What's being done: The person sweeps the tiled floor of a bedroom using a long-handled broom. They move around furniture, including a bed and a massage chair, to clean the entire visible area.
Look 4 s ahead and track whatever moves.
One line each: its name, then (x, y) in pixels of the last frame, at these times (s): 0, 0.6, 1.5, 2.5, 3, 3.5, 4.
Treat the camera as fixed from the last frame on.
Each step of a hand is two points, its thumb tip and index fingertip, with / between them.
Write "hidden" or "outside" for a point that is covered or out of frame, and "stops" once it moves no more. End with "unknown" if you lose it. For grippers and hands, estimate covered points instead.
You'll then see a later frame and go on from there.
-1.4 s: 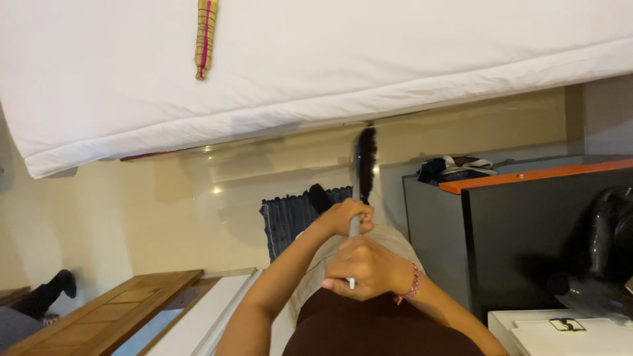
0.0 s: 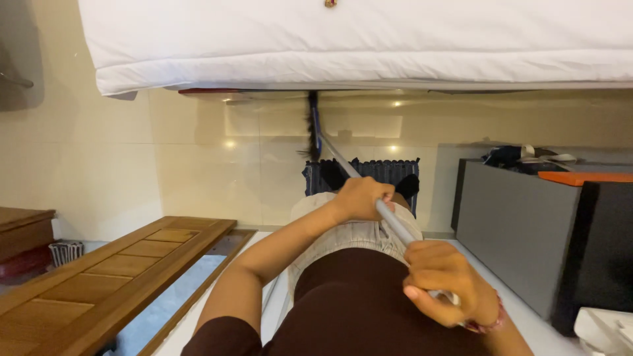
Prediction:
long-handled broom with black bristles: (348, 170) (282, 173) (247, 137) (211, 115) (180, 128) (248, 178) (192, 203)
left hand: (388, 206)/(377, 206) (314, 194)/(304, 195) (291, 166)/(289, 163) (262, 155)/(255, 153) (240, 182)/(233, 182) (251, 215)/(251, 207) (185, 226)/(189, 223)
right hand: (402, 289)/(420, 302) (274, 250)/(294, 253) (250, 170)/(281, 173) (187, 167)/(202, 172) (115, 249)/(129, 261) (78, 274)/(90, 292) (55, 289)/(54, 305)

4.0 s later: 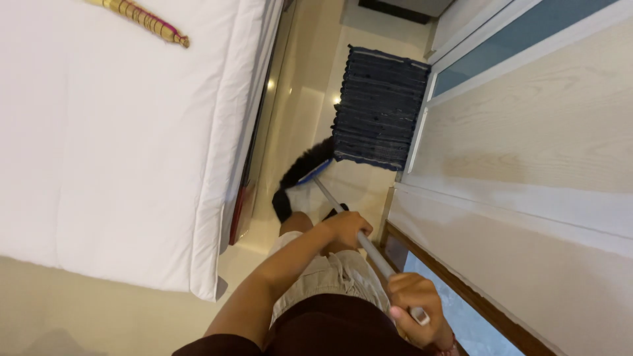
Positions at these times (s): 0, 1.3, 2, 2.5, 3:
long-handled broom with black bristles: (336, 206) (342, 301) outside outside outside
left hand: (360, 243)/(357, 238) (316, 333)/(320, 324) outside outside outside
right hand: (389, 312)/(407, 321) outside outside outside outside

